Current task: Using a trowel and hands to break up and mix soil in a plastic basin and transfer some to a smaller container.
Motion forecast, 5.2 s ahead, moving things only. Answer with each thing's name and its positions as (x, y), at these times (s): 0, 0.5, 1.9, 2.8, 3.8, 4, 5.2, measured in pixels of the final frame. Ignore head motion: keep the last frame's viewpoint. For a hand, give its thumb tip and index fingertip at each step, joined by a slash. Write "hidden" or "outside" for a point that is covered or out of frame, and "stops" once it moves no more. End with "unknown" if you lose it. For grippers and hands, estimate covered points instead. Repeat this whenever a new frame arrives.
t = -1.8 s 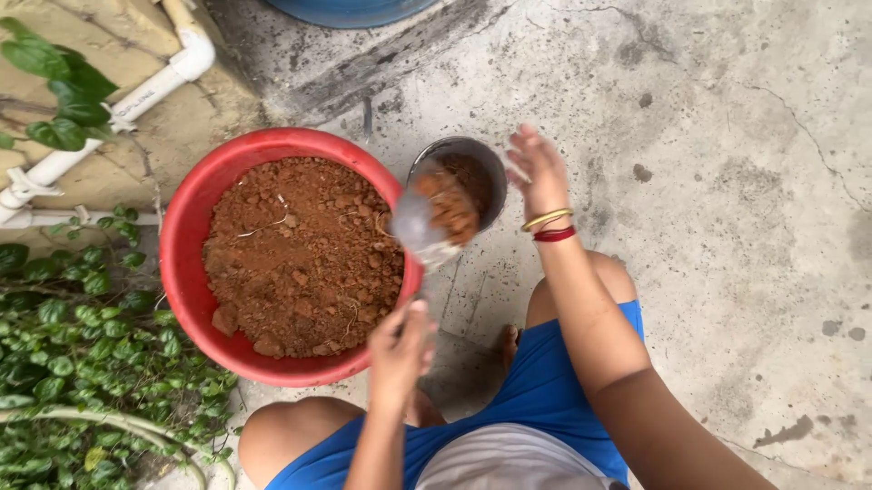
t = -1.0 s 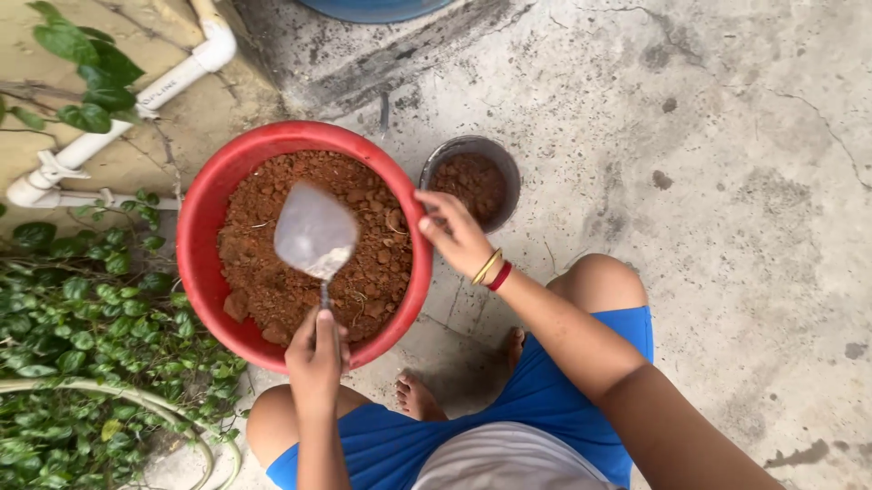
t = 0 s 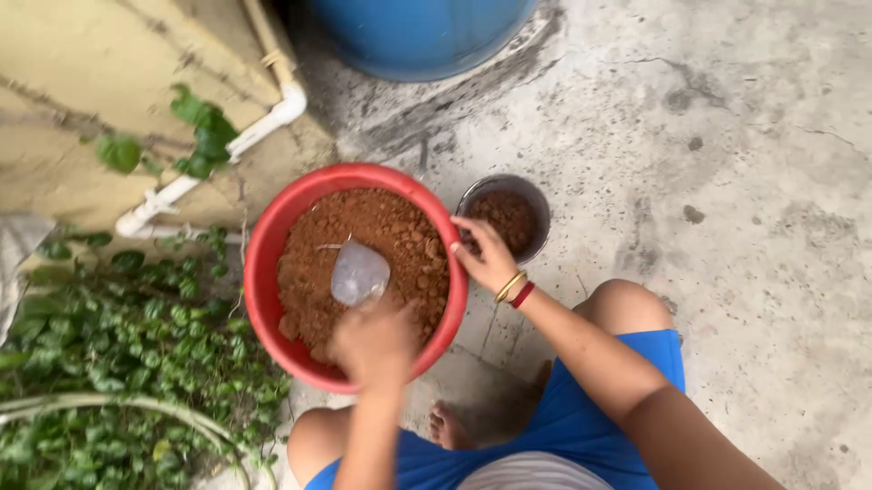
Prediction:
metal hand trowel: (361, 286) (372, 268) (407, 281) (475, 252) (312, 279) (276, 259) (305, 320)
left hand: (405, 317)/(394, 321) (386, 331)/(366, 324) (419, 322)/(410, 315) (467, 311)/(466, 299) (292, 324)/(279, 311) (251, 304)/(242, 293) (280, 369)/(276, 359)
right hand: (453, 247)/(452, 219) (451, 248)/(451, 216) (452, 251)/(454, 216) (573, 186)/(563, 180) (457, 271)/(464, 228) stops

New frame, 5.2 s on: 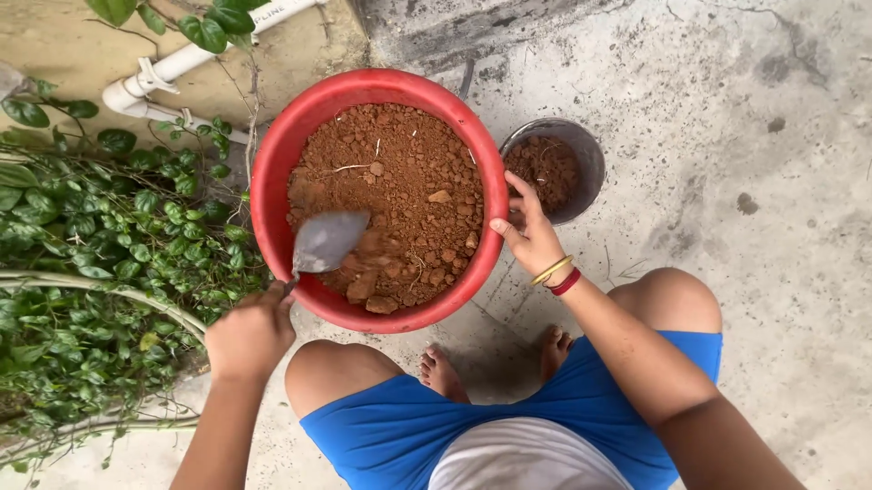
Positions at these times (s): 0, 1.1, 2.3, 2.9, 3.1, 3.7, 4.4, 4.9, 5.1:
metal hand trowel: (316, 253) (340, 281) (369, 254) (385, 233) (420, 236) (573, 222) (387, 205) (386, 267) (386, 273)
left hand: (283, 300)/(278, 287) (315, 324)/(311, 309) (366, 291)/(360, 284) (376, 273)/(372, 263) (401, 284)/(396, 271) (549, 253)/(570, 260) (369, 252)/(358, 240) (375, 313)/(367, 300) (374, 323)/(368, 313)
right hand: (490, 223)/(508, 174) (483, 225)/(502, 175) (476, 220)/(472, 194) (519, 181)/(500, 172) (558, 160)/(541, 152) (656, 150)/(641, 141) (485, 230)/(499, 174) (485, 227)/(500, 171) (481, 231)/(496, 177)

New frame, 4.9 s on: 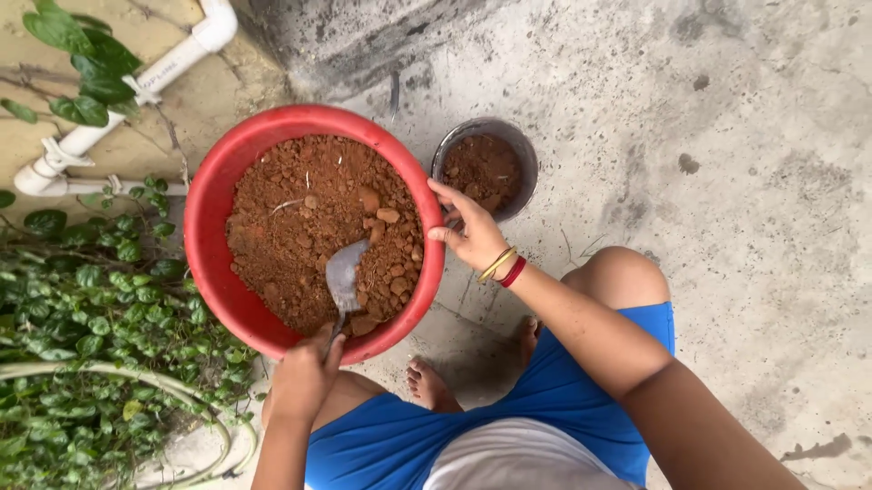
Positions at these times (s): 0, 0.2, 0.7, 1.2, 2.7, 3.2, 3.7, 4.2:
metal hand trowel: (343, 293) (345, 298) (357, 294) (369, 273) (504, 212) (377, 248) (362, 247) (374, 238)
left hand: (340, 341)/(331, 329) (341, 350)/(335, 341) (358, 343)/(350, 330) (372, 314)/(369, 303) (491, 236)/(505, 240) (374, 315)/(384, 305) (368, 294)/(357, 282) (385, 285)/(375, 275)
right hand: (429, 235)/(431, 178) (426, 240)/(429, 184) (425, 236)/(431, 178) (411, 256)/(434, 180) (547, 143)/(539, 141) (467, 175)/(457, 156) (425, 218)/(427, 167) (424, 218)/(426, 167)

